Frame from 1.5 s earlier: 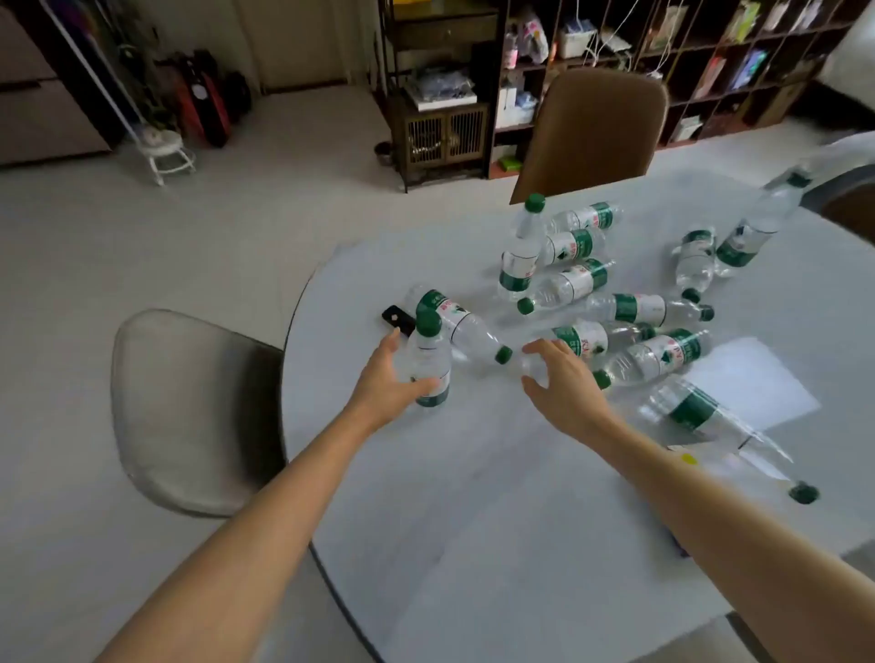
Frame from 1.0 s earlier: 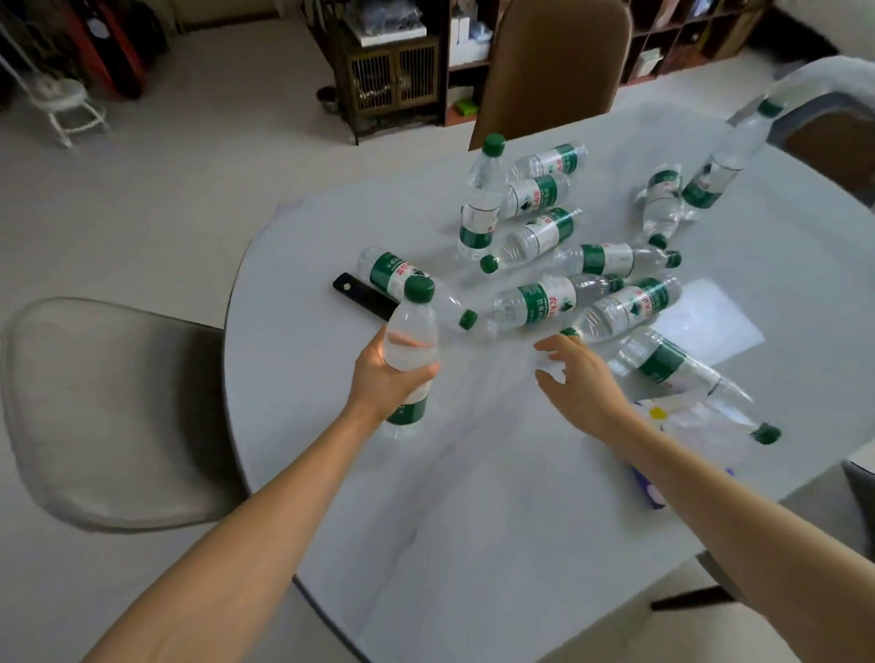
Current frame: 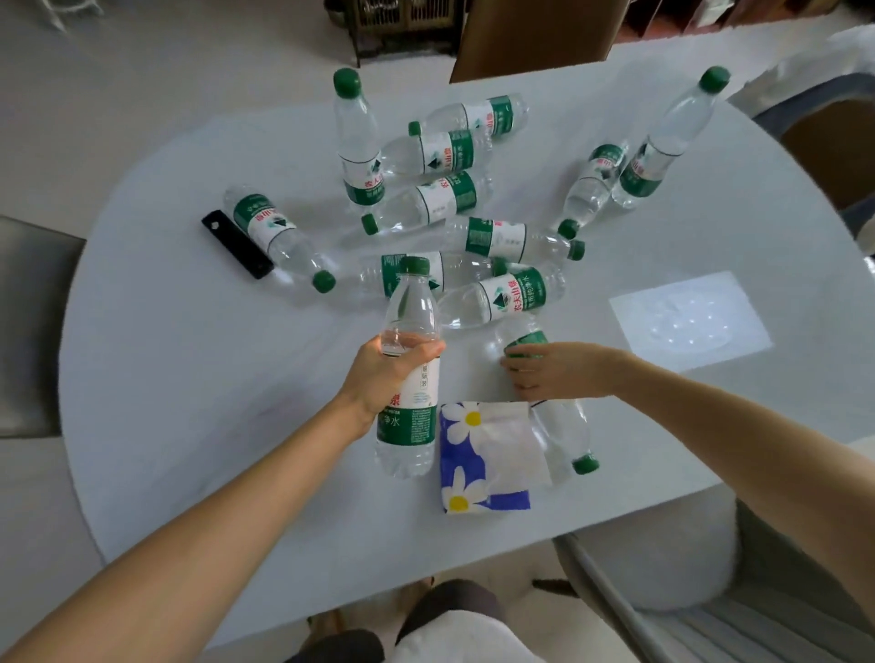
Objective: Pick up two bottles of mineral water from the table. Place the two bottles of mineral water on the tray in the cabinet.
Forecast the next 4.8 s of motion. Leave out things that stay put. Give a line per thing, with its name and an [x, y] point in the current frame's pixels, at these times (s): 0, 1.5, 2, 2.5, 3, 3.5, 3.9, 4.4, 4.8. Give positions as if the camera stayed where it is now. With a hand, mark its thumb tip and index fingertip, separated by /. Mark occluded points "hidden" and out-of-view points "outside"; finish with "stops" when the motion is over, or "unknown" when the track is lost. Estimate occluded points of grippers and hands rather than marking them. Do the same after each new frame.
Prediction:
green-capped water bottle: [409, 372] outside outside outside outside outside outside outside outside
green-capped water bottle: [545, 390] outside hidden outside outside outside outside outside outside
left hand: [444, 349]/[433, 343] outside unknown

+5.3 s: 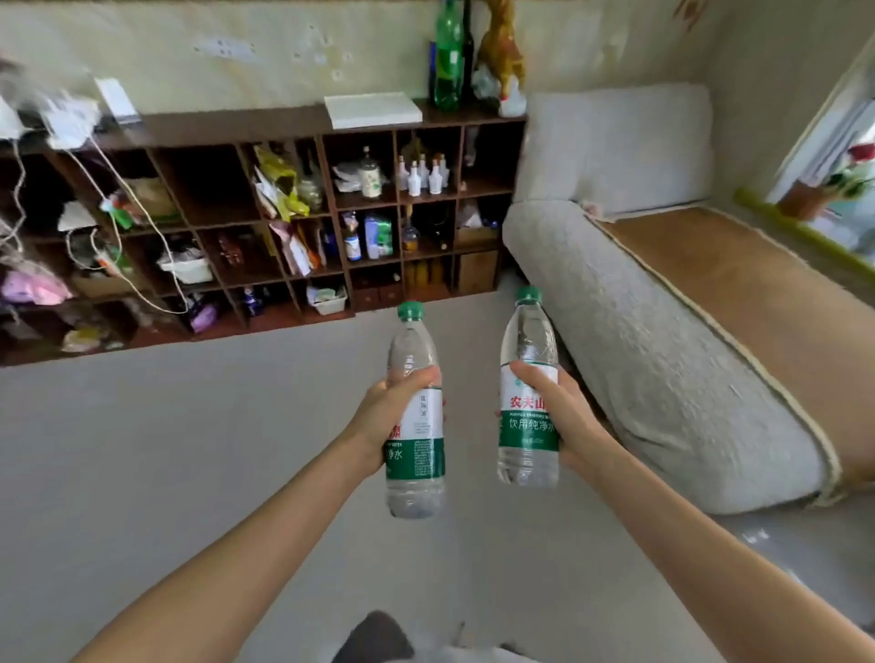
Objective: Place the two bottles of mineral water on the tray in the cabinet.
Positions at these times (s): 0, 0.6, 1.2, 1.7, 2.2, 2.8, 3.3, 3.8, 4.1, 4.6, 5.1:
green-capped water bottle: [414, 413] [350, 176] [368, 91] [351, 59] [359, 59] [358, 68] [369, 67] stops
green-capped water bottle: [528, 390] [414, 168] [413, 82] [388, 61] [390, 59] [387, 67] [393, 68] [392, 70] [391, 70] [392, 70] [389, 61]
left hand: [439, 373]/[439, 388] [361, 153]/[362, 164] [377, 70]/[374, 85] [361, 49]/[357, 53] [371, 58]/[358, 53] [368, 86]/[358, 69] [379, 85]/[369, 71] [381, 92]/[377, 80] [380, 92]/[377, 83] [380, 92]/[377, 82] [373, 89]/[364, 84]
right hand: [507, 369]/[515, 367] [398, 157]/[407, 161] [400, 70]/[406, 81] [379, 61]/[386, 58] [380, 64]/[388, 57] [382, 89]/[388, 75] [388, 90]/[393, 78] [391, 93]/[391, 84] [390, 93]/[389, 84] [388, 93]/[390, 84] [397, 76]/[401, 70]

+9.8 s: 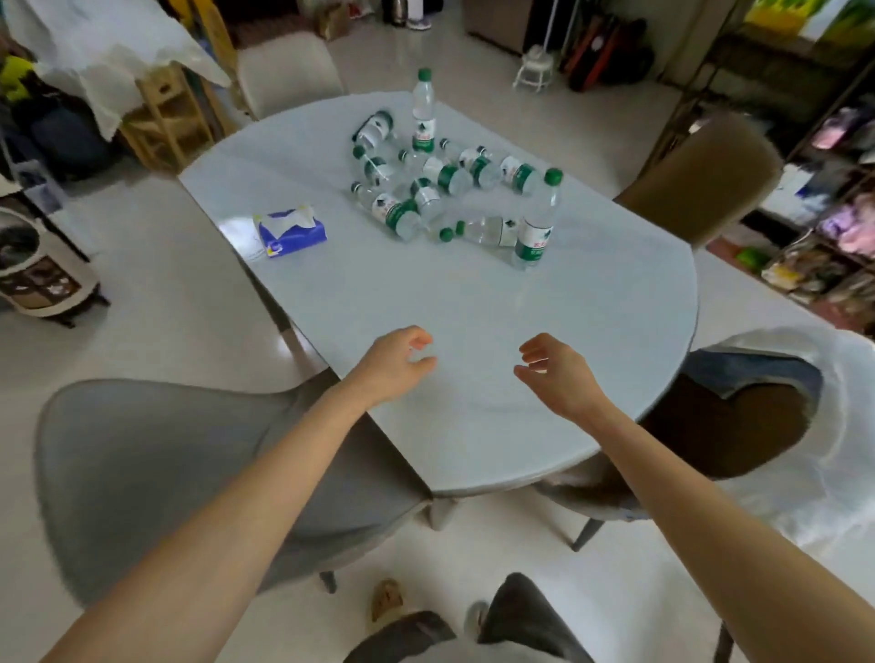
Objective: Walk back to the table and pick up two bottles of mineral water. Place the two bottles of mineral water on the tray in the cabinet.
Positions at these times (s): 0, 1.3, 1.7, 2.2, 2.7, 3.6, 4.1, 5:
green-capped water bottle: [491, 232] [503, 234] [497, 262] [469, 267] [480, 266] [783, 524] outside hidden
green-capped water bottle: [537, 223] [584, 232] [589, 249] [569, 255] [585, 260] outside hidden hidden
left hand: [429, 362]/[427, 346] [532, 252]/[533, 219] [505, 298]/[522, 279] [494, 256]/[446, 246] [494, 250]/[487, 264] [853, 538]/[819, 548] unknown
right hand: [516, 368]/[523, 353] [568, 242]/[581, 227] [575, 247]/[589, 242] [555, 253]/[570, 250] [571, 252]/[581, 252] outside unknown

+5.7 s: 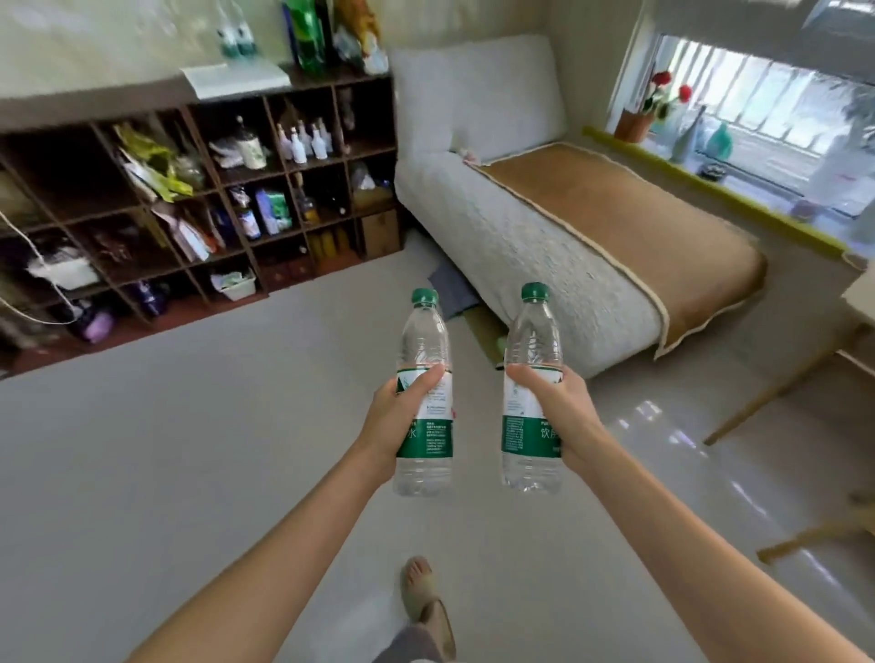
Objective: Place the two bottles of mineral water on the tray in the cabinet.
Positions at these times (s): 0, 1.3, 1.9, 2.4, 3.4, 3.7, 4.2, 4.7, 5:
green-capped water bottle: [425, 395] [267, 73] [237, 33] [221, 23] [227, 36] stops
green-capped water bottle: [532, 391] [307, 62] [271, 25] [253, 18] [249, 32] stops
left hand: [443, 374]/[444, 389] [271, 61]/[271, 72] [243, 27]/[234, 28] [235, 28]/[217, 22] [241, 55]/[228, 48] [243, 56]/[227, 46] [242, 53]/[228, 42] [243, 52]/[229, 43] [229, 51]/[223, 49]
right hand: [506, 368]/[519, 365] [288, 48]/[301, 61] [260, 25]/[269, 26] [246, 28]/[255, 19] [248, 52]/[255, 45] [247, 53]/[254, 44] [247, 53]/[253, 42] [245, 49]/[254, 43] [258, 46]/[263, 42]

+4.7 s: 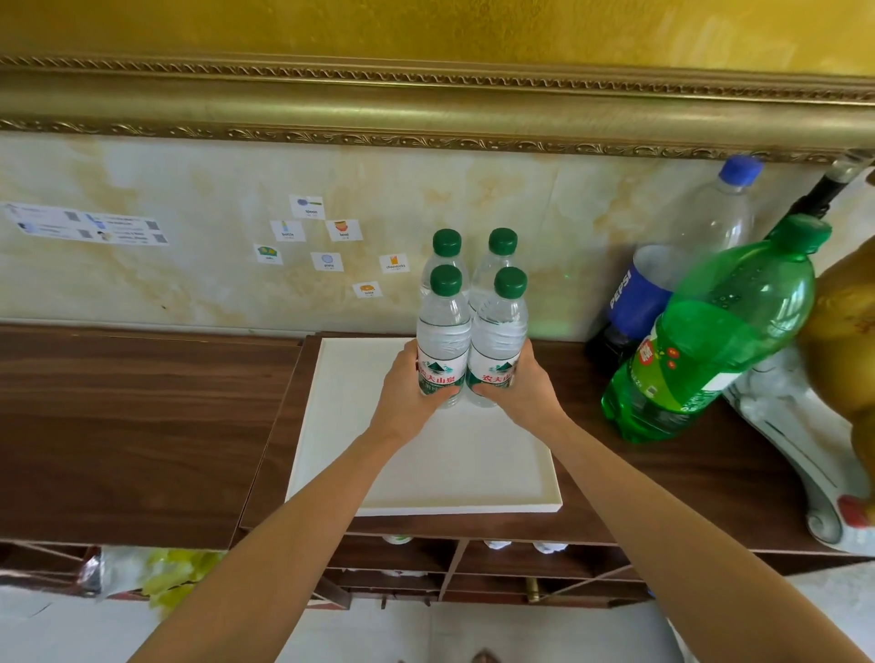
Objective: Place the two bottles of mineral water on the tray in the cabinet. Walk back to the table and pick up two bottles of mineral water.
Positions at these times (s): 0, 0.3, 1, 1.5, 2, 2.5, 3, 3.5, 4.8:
left hand: [459, 384]/[435, 340] [421, 390]/[410, 368] outside unknown
right hand: [467, 380]/[500, 344] [507, 399]/[525, 375] outside unknown

